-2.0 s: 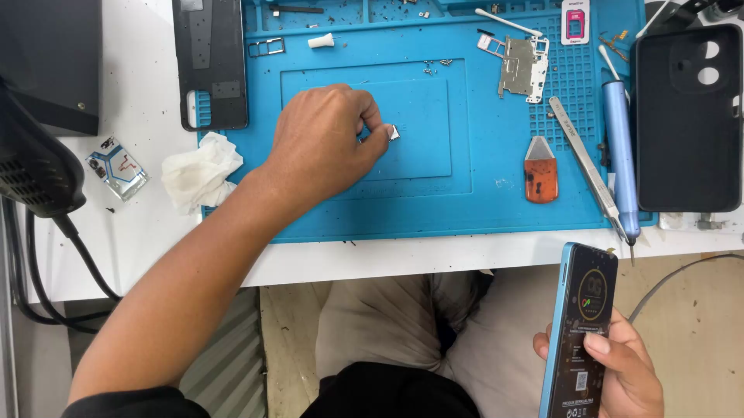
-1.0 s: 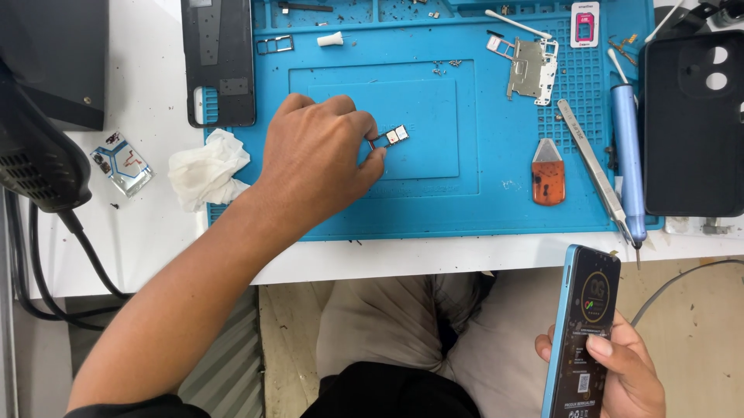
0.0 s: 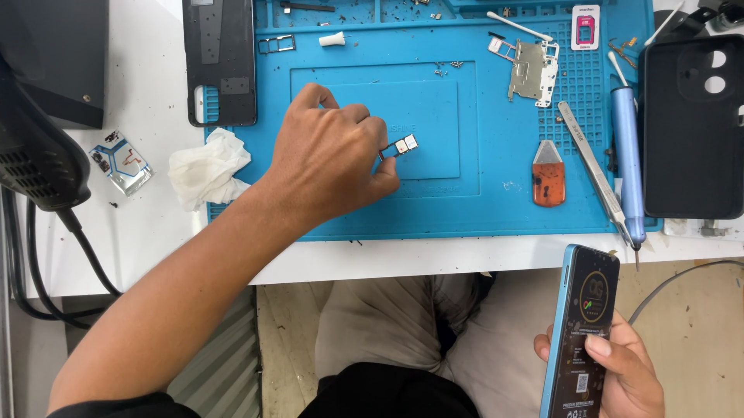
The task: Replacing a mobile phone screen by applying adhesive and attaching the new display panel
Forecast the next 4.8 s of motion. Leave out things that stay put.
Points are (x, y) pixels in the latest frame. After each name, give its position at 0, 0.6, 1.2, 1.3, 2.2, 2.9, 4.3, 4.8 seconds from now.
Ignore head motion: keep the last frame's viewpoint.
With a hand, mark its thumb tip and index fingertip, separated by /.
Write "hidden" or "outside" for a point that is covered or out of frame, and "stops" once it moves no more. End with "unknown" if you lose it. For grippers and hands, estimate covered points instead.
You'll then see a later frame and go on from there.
blue smartphone with new screen: (581, 337) (561, 339) (552, 345) (547, 344) (534, 340) (527, 326) (552, 345) (551, 354)
SIM card tray: (399, 147) (472, 234) hidden hidden hidden hidden (507, 277) (507, 277)
left hand: (389, 154)/(361, 153) (443, 230)/(422, 240) (453, 247)/(442, 278) (450, 246)/(438, 277) (444, 250)/(431, 294) (444, 242)/(429, 270) (428, 251)/(422, 270) (433, 262)/(414, 269)
right hand: (594, 337)/(574, 312) (571, 332)/(556, 288) (560, 334)/(543, 303) (555, 333)/(537, 297) (538, 333)/(526, 288) (531, 321)/(522, 285) (559, 345)/(548, 299) (560, 353)/(549, 309)

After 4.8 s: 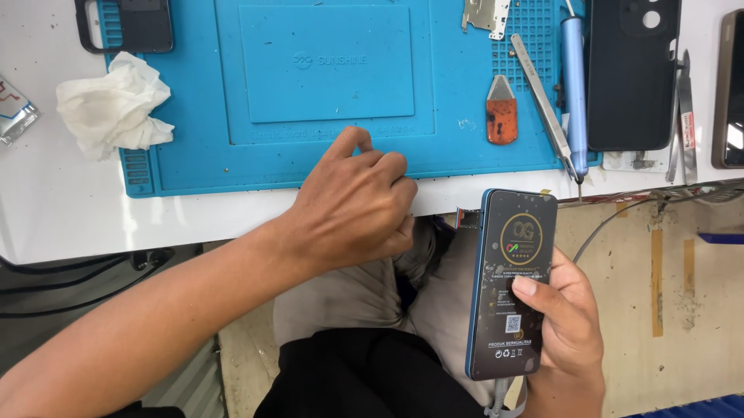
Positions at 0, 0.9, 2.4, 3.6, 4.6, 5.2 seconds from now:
blue smartphone with new screen: (511, 284) (510, 281) (528, 321) (516, 281) (527, 289) (498, 270)
left hand: (396, 203)/(376, 211) (462, 205)/(464, 192) (496, 262)/(555, 201) (513, 250)/(530, 247) (549, 277)/(570, 255) (509, 250)/(530, 220)
right hand: (520, 282)/(508, 244) (518, 273)/(502, 234) (542, 312)/(515, 276) (526, 339)/(547, 266) (523, 339)/(571, 295) (503, 348)/(534, 259)

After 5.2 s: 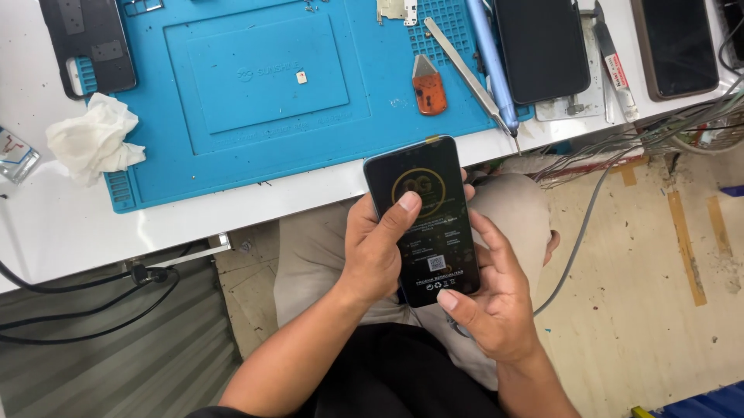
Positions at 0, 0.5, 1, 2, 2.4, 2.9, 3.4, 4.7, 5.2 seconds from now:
blue smartphone with new screen: (424, 222) (397, 224) (377, 199) (406, 173) (416, 180) (419, 180) (422, 178) (416, 219) (430, 245)
gray charging cable: (565, 273) (565, 273) (467, 337) (500, 345) (505, 343) (501, 342) (500, 336) (544, 297) (542, 313)
left hand: (414, 195)/(440, 171) (379, 199)/(416, 158) (354, 174)/(413, 152) (373, 122)/(409, 107) (388, 117)/(421, 115) (401, 120)/(430, 121) (409, 124)/(436, 123) (369, 161)/(409, 164) (391, 207)/(426, 203)
right hand: (443, 293)/(469, 211) (409, 307)/(441, 204) (432, 299)/(429, 221) (491, 275)/(446, 229) (486, 242)/(450, 209) (480, 245)/(450, 217) (468, 250)/(446, 215) (430, 300)/(439, 261) (410, 311)/(412, 280)

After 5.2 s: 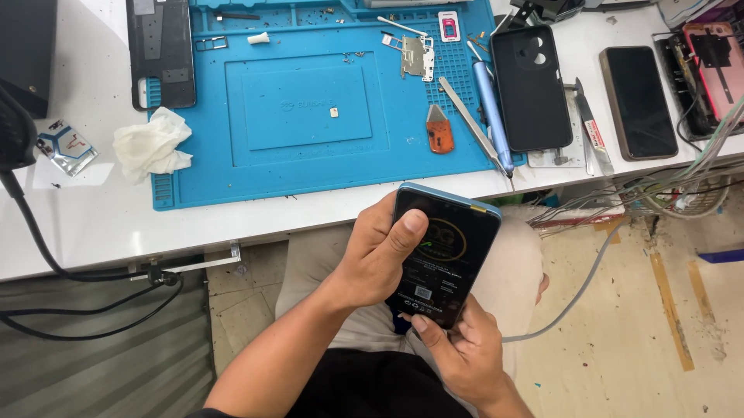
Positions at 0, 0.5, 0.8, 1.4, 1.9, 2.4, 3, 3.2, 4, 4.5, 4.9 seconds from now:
blue smartphone with new screen: (441, 255) (459, 275) (453, 257) (396, 188) (355, 162) (358, 153) (371, 144) (366, 145) stops
gray charging cable: (535, 333) (524, 336) (519, 337) (436, 314) (357, 297) (421, 251) (353, 233) (355, 237) (363, 259) (361, 259) (351, 264)
left hand: (416, 212)/(442, 216) (433, 258)/(431, 264) (429, 224)/(435, 223) (401, 233)/(378, 139) (351, 202)/(369, 123) (350, 189)/(390, 121) (378, 178)/(392, 101) (382, 181)/(388, 105) (311, 86)/(317, 88) (316, 108)/(321, 119) (321, 113)/(318, 114)
right hand: (417, 318)/(419, 293) (418, 318)/(428, 326) (412, 312)/(421, 294) (320, 314)/(338, 274) (377, 301)/(365, 292) (343, 249)/(328, 222) (360, 232)/(363, 212) (365, 237)/(369, 216) (365, 262)/(364, 240) (359, 256)/(359, 237) (344, 259)/(345, 243)

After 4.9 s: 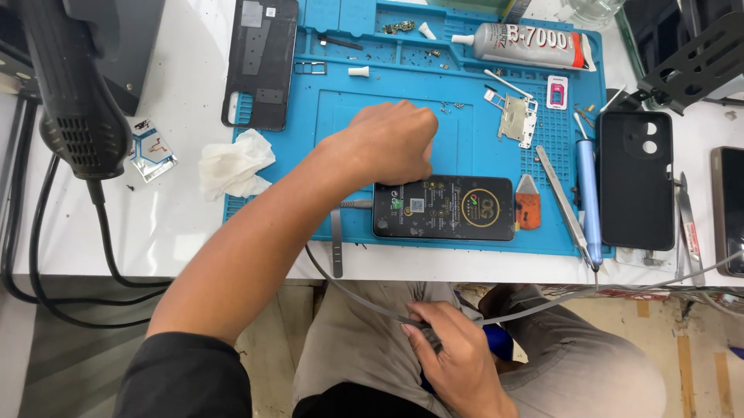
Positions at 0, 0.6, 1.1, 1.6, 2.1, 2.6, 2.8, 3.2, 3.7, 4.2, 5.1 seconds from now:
gray charging cable: (401, 318) (398, 317) (409, 314) (426, 302) (437, 296) stops
left hand: (411, 164)/(407, 164) (391, 108)/(397, 118) (407, 82)/(408, 72) (429, 109)/(437, 86) (458, 245)/(477, 169) (447, 246)/(448, 186) (463, 241)/(452, 186) (464, 240)/(453, 185) (464, 241)/(456, 182) (462, 241)/(455, 184) (467, 241)/(454, 188)
right hand: (406, 325)/(409, 306) (402, 321)/(406, 303) (414, 321)/(421, 300) (450, 310)/(461, 289) (578, 255)/(590, 237) (553, 237)/(575, 218) (555, 244)/(572, 225) (563, 240)/(580, 222) (558, 209)/(562, 189) (557, 208)/(561, 188) (543, 211)/(541, 185)

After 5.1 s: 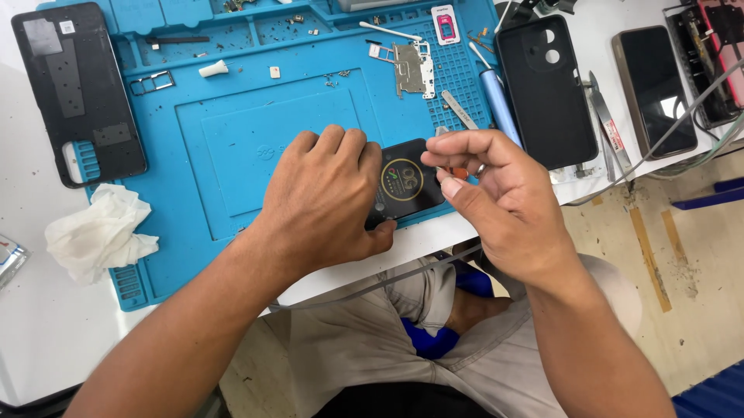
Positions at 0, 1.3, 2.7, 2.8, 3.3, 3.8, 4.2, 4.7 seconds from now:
yellow and green tool: hidden hidden hidden hidden hidden outside (470, 37) (609, 158)
left hand: (393, 223)/(359, 172) (398, 226)/(369, 161) (400, 208)/(361, 143) (400, 209)/(360, 146) (401, 216)/(359, 150) (400, 216)/(352, 154) (348, 135)/(323, 113) (248, 153)/(270, 148)
right hand: (446, 177)/(436, 147) (496, 158)/(492, 136) (521, 216)/(522, 191) (518, 214)/(520, 189) (464, 124)/(462, 93) outside outside (609, 164)/(598, 154)

